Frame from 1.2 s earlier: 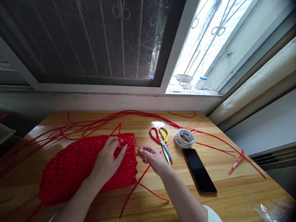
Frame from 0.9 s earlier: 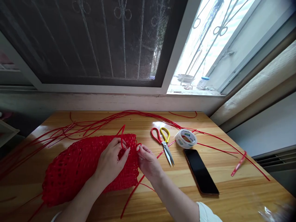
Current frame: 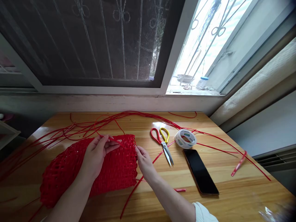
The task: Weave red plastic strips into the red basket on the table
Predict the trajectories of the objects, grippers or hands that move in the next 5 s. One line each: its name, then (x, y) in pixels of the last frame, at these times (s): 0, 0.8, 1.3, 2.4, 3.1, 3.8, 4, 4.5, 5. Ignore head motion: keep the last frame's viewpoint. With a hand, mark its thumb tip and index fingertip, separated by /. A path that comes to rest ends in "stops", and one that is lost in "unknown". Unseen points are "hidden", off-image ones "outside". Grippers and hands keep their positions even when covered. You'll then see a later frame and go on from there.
red woven basket: (88, 169) (88, 169) (91, 168) (88, 169) (86, 168) (84, 164) stops
red plastic weaving strip: (113, 120) (113, 115) (115, 117) (155, 149) (156, 147) (163, 187) (170, 187) (156, 198) (159, 194)
left hand: (111, 135)/(110, 138) (109, 131)/(108, 134) (105, 129)/(105, 130) (129, 154)/(132, 153) (128, 158)/(126, 162) (122, 157)/(121, 155) (121, 157)/(124, 155) (123, 162)/(124, 155) (125, 166)/(124, 155)
right hand: (134, 146)/(133, 154) (133, 155)/(134, 161) (133, 155)/(135, 159) (143, 146)/(140, 154) (178, 129)/(172, 133) (145, 151)/(139, 151) (145, 158)/(140, 159) (135, 164)/(129, 162) (130, 159)/(127, 161)

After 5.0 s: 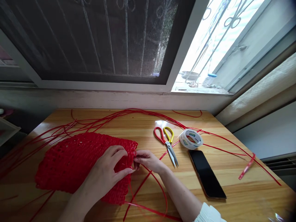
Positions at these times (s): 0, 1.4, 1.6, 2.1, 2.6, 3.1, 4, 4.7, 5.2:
red woven basket: (86, 166) (86, 166) (86, 166) (86, 167) (89, 172) (82, 170) (77, 170) (82, 169) (83, 170)
red plastic weaving strip: (166, 199) (175, 198) (175, 198) (160, 198) (128, 163) (137, 169) (139, 128) (144, 123) (157, 151)
left hand: (129, 167)/(128, 156) (128, 163)/(129, 152) (129, 162)/(129, 152) (128, 157)/(129, 155) (94, 127)/(93, 127) (96, 124)/(97, 124) (119, 155)/(133, 147) (122, 171)/(130, 163) (129, 166)/(134, 155)
right hand: (134, 160)/(131, 162) (131, 157)/(127, 157) (131, 158)/(126, 158) (128, 159)/(123, 156) (151, 181)/(144, 184) (126, 158)/(125, 154) (131, 136)/(133, 140) (138, 126)/(141, 131) (132, 173)/(136, 180)

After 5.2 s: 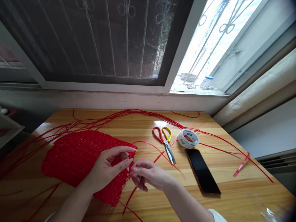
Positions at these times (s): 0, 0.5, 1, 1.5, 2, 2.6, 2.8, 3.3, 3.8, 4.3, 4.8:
red plastic weaving strip: (155, 147) (152, 154) (140, 192) (146, 192) (151, 154) (149, 115) (157, 146) (153, 153) (154, 155) (160, 155) (126, 129)
left hand: (129, 160)/(134, 151) (132, 162)/(136, 157) (123, 160)/(127, 154) (126, 160)/(127, 155) (129, 158)/(126, 154) (130, 156)/(128, 155) (130, 154)/(127, 154) (132, 169)/(133, 170) (123, 154)/(123, 145) (134, 146)/(135, 146) (133, 143)/(126, 148)
right hand: (132, 167)/(135, 175) (140, 157)/(140, 158) (133, 162)/(133, 168) (137, 162)/(134, 161) (134, 148)/(133, 151) (148, 117)/(146, 117) (131, 137)/(132, 137) (134, 164)/(135, 164) (135, 164)/(135, 165) (133, 162)/(135, 163) (129, 161)/(130, 161)

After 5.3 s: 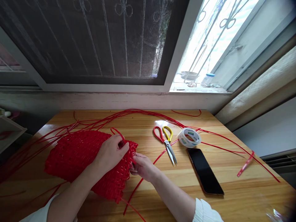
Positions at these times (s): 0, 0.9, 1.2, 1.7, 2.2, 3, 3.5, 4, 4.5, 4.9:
red plastic weaving strip: (117, 131) (116, 126) (116, 126) (116, 126) (113, 127) (121, 122) (117, 123) (132, 121) (137, 137) (147, 133)
left hand: (127, 142)/(123, 147) (120, 155)/(124, 148) (121, 161)/(128, 148) (126, 160)/(128, 150) (127, 153)/(124, 154) (129, 156)/(123, 156) (127, 155)/(125, 149) (131, 161)/(128, 145) (128, 154)/(130, 145) (128, 158)/(129, 153)
right hand: (131, 156)/(133, 161) (132, 167)/(136, 155) (131, 168)/(132, 158) (130, 161)/(137, 150) (126, 164)/(123, 144) (127, 146)/(128, 145) (125, 147)/(127, 147) (136, 147)/(137, 148) (150, 153)/(150, 158) (152, 146)/(146, 156)

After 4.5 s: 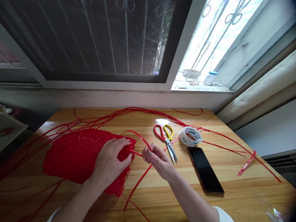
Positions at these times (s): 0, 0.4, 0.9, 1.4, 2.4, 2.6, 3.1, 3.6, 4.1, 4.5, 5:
red woven basket: (88, 158) (90, 157) (89, 158) (88, 158) (86, 161) stops
red plastic weaving strip: (138, 135) (147, 131) (147, 129) (146, 127) (149, 131) (149, 146) (157, 150) (148, 185) (139, 179) (138, 180) (135, 179)
left hand: (129, 152)/(131, 143) (128, 155)/(130, 151) (124, 155)/(126, 154) (128, 157)/(127, 149) (123, 158)/(122, 160) (122, 159)/(120, 161) (122, 160)/(120, 159) (122, 160)/(120, 156) (121, 160)/(123, 155) (122, 161)/(123, 155) (121, 163)/(121, 160)
right hand: (151, 151)/(150, 156) (153, 144)/(147, 154) (148, 139)/(139, 147) (146, 138)/(138, 144) (146, 139)/(143, 143) (161, 133)/(162, 136) (180, 127)/(177, 129) (129, 159)/(126, 159) (126, 159)/(123, 156) (125, 158)/(123, 154) (124, 160)/(121, 157)

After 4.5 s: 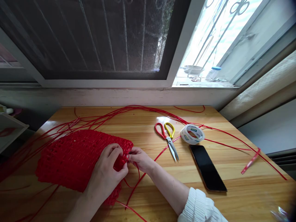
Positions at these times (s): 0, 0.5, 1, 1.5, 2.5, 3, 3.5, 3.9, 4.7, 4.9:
red woven basket: (84, 162) (84, 162) (83, 162) (82, 162) (103, 148) stops
red plastic weaving strip: (138, 179) (136, 179) (134, 178) (133, 178) (147, 163) (146, 159) (149, 123) (215, 143) (166, 137) (165, 135)
left hand: (122, 160)/(123, 155) (121, 162)/(121, 159) (119, 162)/(119, 159) (119, 168)/(118, 165) (135, 151)/(134, 148) (135, 152)/(131, 148) (136, 152)/(130, 134) (136, 151)/(139, 143) (136, 150)/(137, 140) (136, 151)/(133, 139)
right hand: (126, 158)/(123, 153) (125, 159)/(121, 156) (123, 160)/(119, 155) (123, 164)/(119, 158) (136, 150)/(135, 155) (135, 147)/(134, 142) (148, 127)/(149, 130) (226, 120)/(218, 131) (149, 140)/(147, 132) (139, 138)/(141, 138)

